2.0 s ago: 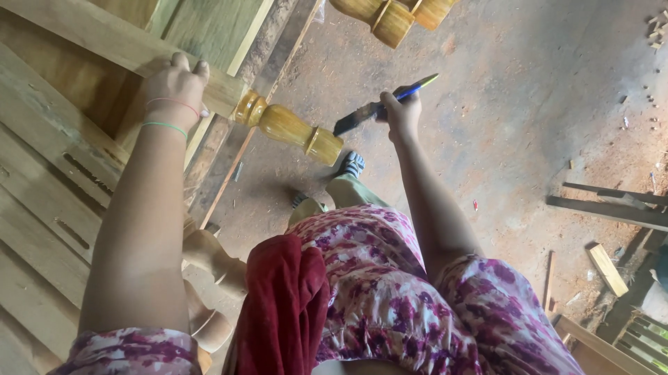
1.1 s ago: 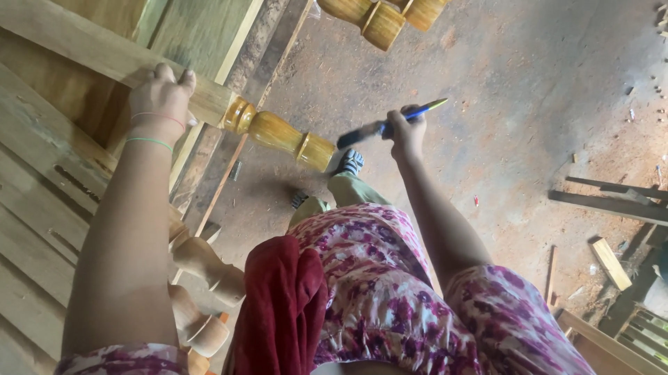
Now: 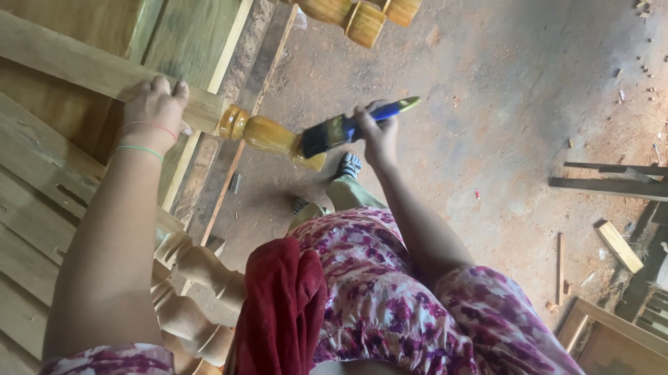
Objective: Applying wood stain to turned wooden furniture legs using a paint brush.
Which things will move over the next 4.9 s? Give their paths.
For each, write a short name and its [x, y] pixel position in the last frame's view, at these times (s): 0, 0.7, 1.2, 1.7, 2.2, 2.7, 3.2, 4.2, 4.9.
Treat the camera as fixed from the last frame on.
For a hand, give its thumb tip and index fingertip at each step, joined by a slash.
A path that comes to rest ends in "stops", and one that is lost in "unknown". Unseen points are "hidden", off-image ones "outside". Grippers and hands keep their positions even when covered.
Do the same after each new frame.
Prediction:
blue-handled paint brush: [357, 124] [442, 146] [440, 149] [387, 148] [376, 150] [334, 192] [356, 108] [340, 169] [369, 192]
turned wooden furniture leg: [117, 79] [119, 93] [118, 89] [111, 71] [115, 72] [121, 75] [125, 73] [128, 75] [123, 54]
left hand: [183, 99]/[169, 91] [177, 135]/[204, 93] [193, 96]/[197, 102] [186, 128]/[193, 72] [175, 109]/[189, 64] [182, 108]/[188, 63] [181, 110]/[188, 67] [177, 106]/[196, 63] [187, 66]/[204, 53]
right hand: [362, 110]/[371, 111] [449, 136]/[455, 145] [440, 144]/[451, 145] [383, 148]/[397, 142] [366, 148]/[377, 142] [328, 195]/[331, 195] [351, 99]/[359, 113] [336, 164]/[343, 166] [363, 185]/[374, 193]

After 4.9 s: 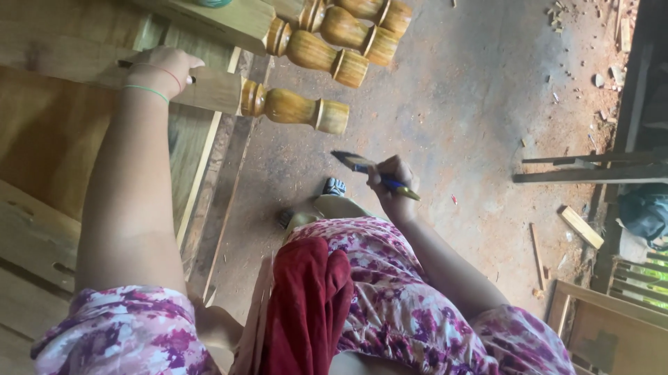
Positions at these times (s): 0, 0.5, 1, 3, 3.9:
blue-handled paint brush: [376, 174] [337, 158] [344, 128] [329, 85] [357, 156]
turned wooden furniture leg: [123, 69] [126, 69] [130, 76] [139, 71] [137, 68]
left hand: [186, 77]/[201, 65] [185, 111]/[198, 56] [185, 111]/[197, 65] [181, 102]/[205, 62] [181, 100]/[206, 65]
right hand: [369, 168]/[381, 174] [338, 163]/[335, 166] [337, 118]/[350, 128] [320, 65]/[324, 69] [356, 151]/[365, 150]

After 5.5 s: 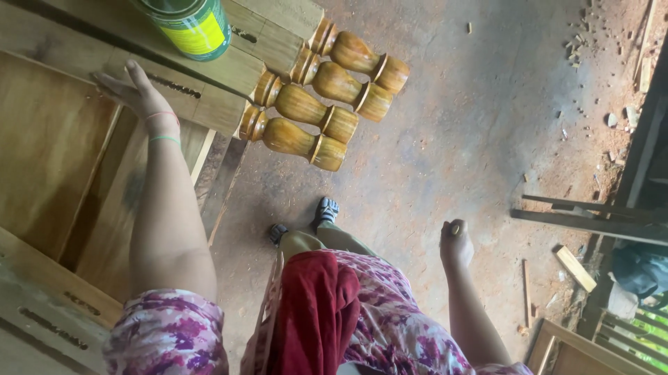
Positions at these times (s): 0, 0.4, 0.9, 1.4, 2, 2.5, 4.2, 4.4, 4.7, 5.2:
blue-handled paint brush: [456, 228] [466, 151] [349, 77] outside outside outside hidden outside outside [382, 122]
turned wooden furniture leg: [157, 83] [173, 62] stops
turned wooden furniture leg: [57, 294] [57, 294] [57, 294] [59, 281] [103, 195] [107, 185] [136, 111] [136, 111] [145, 113] [154, 123]
left hand: [127, 63]/[90, 72] [147, 146]/[103, 138] [181, 343]/[122, 362] [179, 338]/[175, 330] [232, 210]/[226, 213] [227, 207]/[208, 216] [284, 187]/[289, 193] [284, 185]/[290, 196] [290, 188]/[280, 189] [256, 172]/[248, 173]
right hand: [447, 224]/[452, 228] [489, 136]/[485, 147] unknown

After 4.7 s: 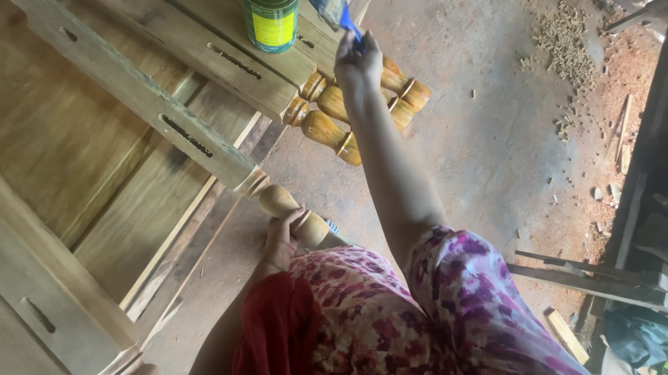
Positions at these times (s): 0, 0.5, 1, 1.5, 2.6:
blue-handled paint brush: [348, 21] [393, 153] [378, 214] [366, 202] [307, 196]
turned wooden furniture leg: [179, 125] [185, 136] [191, 138] stops
left hand: [302, 206]/[292, 207] [272, 188]/[263, 189] [255, 203]/[247, 161] [230, 182]/[252, 144] [232, 188]/[250, 143]
right hand: [372, 34]/[361, 40] [404, 157]/[395, 160] [397, 203]/[389, 210] [381, 197]/[390, 200] [312, 188]/[321, 189]

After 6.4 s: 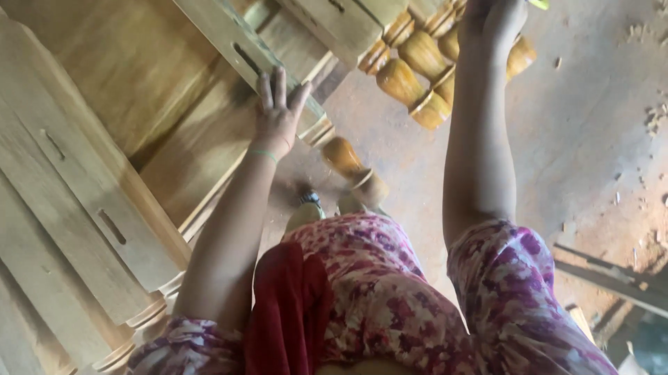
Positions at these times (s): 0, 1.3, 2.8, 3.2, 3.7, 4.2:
blue-handled paint brush: [536, 3] [379, 221] [441, 220] [456, 210] [459, 221] [412, 256]
turned wooden furniture leg: [248, 54] [257, 70] [279, 90] [277, 85] stops
right hand: outside [368, 223]/[380, 222] [426, 223]/[451, 216] [450, 206]/[465, 206] [453, 223]/[467, 224] [400, 261]/[413, 263]

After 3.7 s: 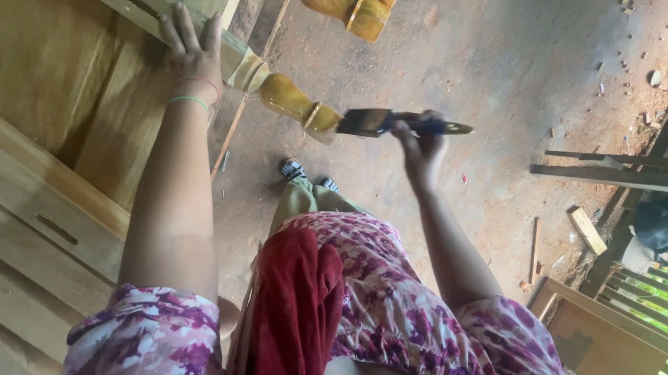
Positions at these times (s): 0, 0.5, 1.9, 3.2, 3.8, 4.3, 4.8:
blue-handled paint brush: [401, 124] [360, 172] [407, 124] [364, 111] [313, 77] [278, 110] [299, 58]
turned wooden furniture leg: [186, 23] [183, 23] [185, 23] [167, 14] [155, 10] [152, 1] outside
right hand: [395, 128]/[410, 125] [350, 181]/[361, 177] [398, 125]/[419, 123] [374, 99]/[375, 105] [309, 83]/[328, 72] [272, 121]/[287, 110] [295, 64]/[309, 58]

